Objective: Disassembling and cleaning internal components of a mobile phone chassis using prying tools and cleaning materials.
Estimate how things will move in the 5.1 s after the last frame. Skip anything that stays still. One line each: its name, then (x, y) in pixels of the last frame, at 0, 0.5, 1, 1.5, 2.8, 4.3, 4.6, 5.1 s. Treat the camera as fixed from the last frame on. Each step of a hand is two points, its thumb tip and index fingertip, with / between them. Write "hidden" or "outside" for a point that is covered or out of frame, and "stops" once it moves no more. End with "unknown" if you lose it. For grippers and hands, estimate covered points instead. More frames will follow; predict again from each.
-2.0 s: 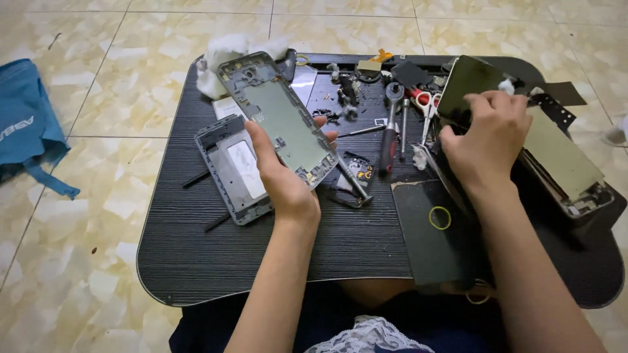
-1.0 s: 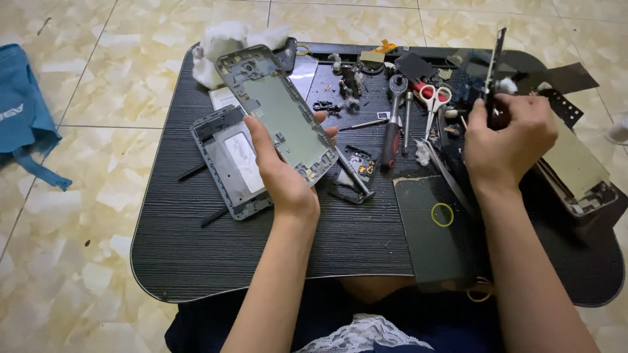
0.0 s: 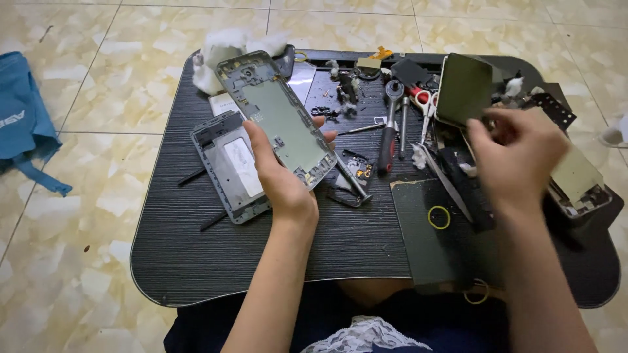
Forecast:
gray phone back housing: (276, 120) (294, 120) (292, 123) (286, 123) (355, 126) (305, 119) (306, 118) (312, 117)
metal tweezers: (446, 182) (446, 182) (446, 182) (433, 169) (447, 136) (386, 191) stops
left hand: (246, 128)/(289, 101) (263, 127)/(306, 101) (260, 129)/(304, 102) (248, 127)/(307, 109) (316, 122)/(368, 100) (267, 113)/(321, 98) (271, 112)/(326, 97) (277, 110)/(329, 97)
right hand: (479, 123)/(487, 111) (477, 176)/(489, 177) (465, 183)/(472, 183) (424, 177)/(437, 169) (457, 143)/(458, 144) (370, 192)/(366, 179) stops

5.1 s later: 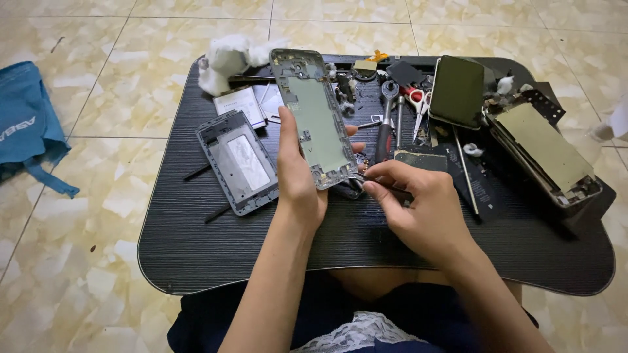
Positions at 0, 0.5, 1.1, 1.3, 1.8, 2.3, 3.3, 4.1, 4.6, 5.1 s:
gray phone back housing: (313, 118) (316, 117) (317, 118) (316, 118) (323, 116) (331, 103) (328, 104) (337, 102) (308, 107) (297, 114)
metal tweezers: (387, 186) (386, 187) (386, 186) (386, 187) (386, 188) (388, 181) (382, 180) (399, 182) (409, 173) (450, 162)
left hand: (280, 111)/(330, 99) (284, 110)/(332, 101) (286, 111)/(334, 102) (286, 111)/(335, 103) (295, 111)/(336, 102) (298, 103)/(355, 107) (295, 105)/(351, 106) (300, 102)/(364, 112) (276, 105)/(325, 98) (261, 108)/(311, 94)
right hand: (371, 190)/(366, 177) (372, 191)/(367, 178) (372, 190)/(369, 177) (372, 191)/(369, 178) (372, 193)/(369, 180) (380, 176)/(372, 193) (369, 177)/(360, 176) (373, 175)/(364, 187) (389, 172)/(384, 168) (427, 155)/(418, 147)

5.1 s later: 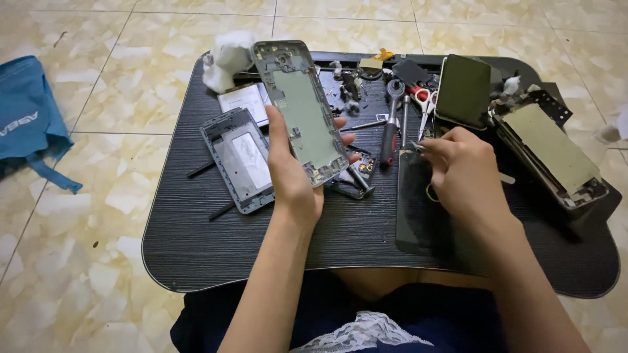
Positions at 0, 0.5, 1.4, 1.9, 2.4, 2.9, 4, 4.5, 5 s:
gray phone back housing: (300, 112) (303, 114) (304, 112) (309, 113) (318, 116) (286, 114) (285, 109) (287, 99) (284, 105)
metal tweezers: (453, 161) (442, 166) (483, 159) (488, 170) (493, 182) stops
gray precision screwdriver: (357, 176) (357, 176) (357, 176) (357, 176) (357, 176) (357, 176) (381, 133) (372, 179) (364, 208)
left hand: (264, 106)/(314, 91) (269, 109)/(317, 97) (274, 110)/(322, 94) (283, 114)/(322, 93) (288, 115)/(334, 104) (254, 110)/(299, 100) (251, 105)/(303, 99) (248, 93)/(307, 90) (233, 102)/(309, 92)
right hand: (430, 153)/(421, 146) (408, 166)/(396, 162) (477, 163)/(476, 149) (423, 161)/(421, 149) (358, 179)/(357, 171) (398, 164)/(398, 160) (381, 139)/(385, 144) (373, 175)/(372, 169) (368, 194)/(362, 184)

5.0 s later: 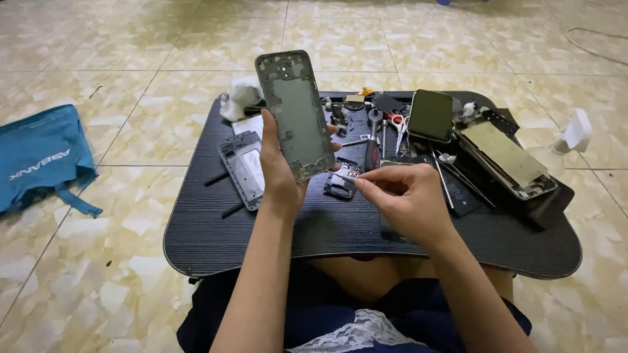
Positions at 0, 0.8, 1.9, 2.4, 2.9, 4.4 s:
gray phone back housing: (295, 115) (296, 117) (325, 121) (326, 120) (320, 116) (334, 112)
left hand: (258, 111)/(314, 106) (257, 116)/(315, 108) (295, 118)/(339, 135) (296, 119)/(340, 134) (290, 114)/(335, 128) (301, 123)/(341, 132)
right hand: (362, 187)/(357, 179) (355, 192)/(349, 184) (360, 198)/(357, 198) (358, 197)/(361, 189) (352, 191)/(356, 190) (358, 184)/(360, 201)

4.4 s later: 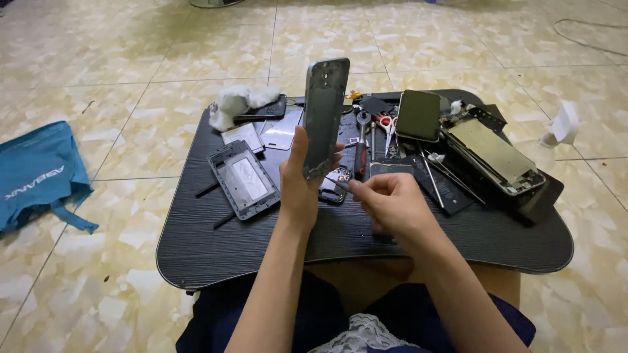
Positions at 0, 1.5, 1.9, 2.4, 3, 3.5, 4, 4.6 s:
gray phone back housing: (324, 117) (316, 120) (316, 121) (315, 125) (308, 121) (309, 121) (313, 127) (315, 126)
left hand: (293, 129)/(332, 136) (276, 132)/(317, 135) (277, 132)/(318, 136) (278, 139)/(316, 142) (270, 135)/(313, 138) (272, 135)/(313, 138) (276, 139)/(316, 143) (278, 140)/(317, 142)
right hand: (351, 185)/(354, 202) (344, 186)/(346, 212) (340, 196)/(345, 204) (344, 191)/(343, 214) (337, 196)/(342, 197) (335, 195)/(339, 188) (343, 185)/(342, 203) (348, 183)/(343, 190)

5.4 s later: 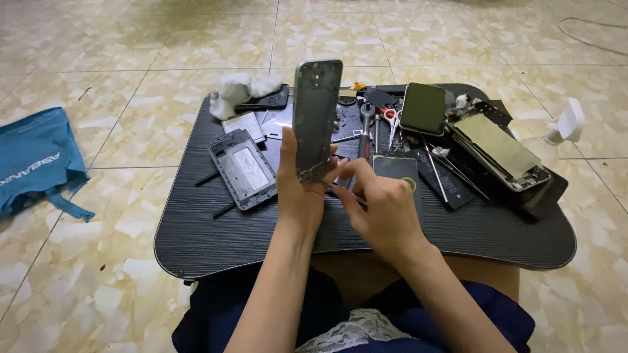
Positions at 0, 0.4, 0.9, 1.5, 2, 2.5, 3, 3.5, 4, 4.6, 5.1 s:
gray phone back housing: (315, 120) (303, 114) (297, 112) (300, 113) (308, 117) (310, 117) (315, 120) (312, 127) stops
left hand: (277, 131)/(316, 139) (264, 128)/(311, 132) (255, 130)/(309, 128) (257, 136)/(309, 129) (266, 140)/(313, 133) (268, 139)/(314, 133) (274, 141)/(320, 138) (273, 144)/(318, 142) stops
right hand: (335, 188)/(341, 180) (341, 190)/(338, 184) (341, 192)/(344, 185) (345, 187)/(346, 195) (343, 184)/(342, 201) (343, 194)/(343, 197) (348, 190)/(348, 198) (350, 190)/(351, 204) (347, 201)/(348, 195) (351, 198)/(352, 201) (353, 193)/(353, 210)

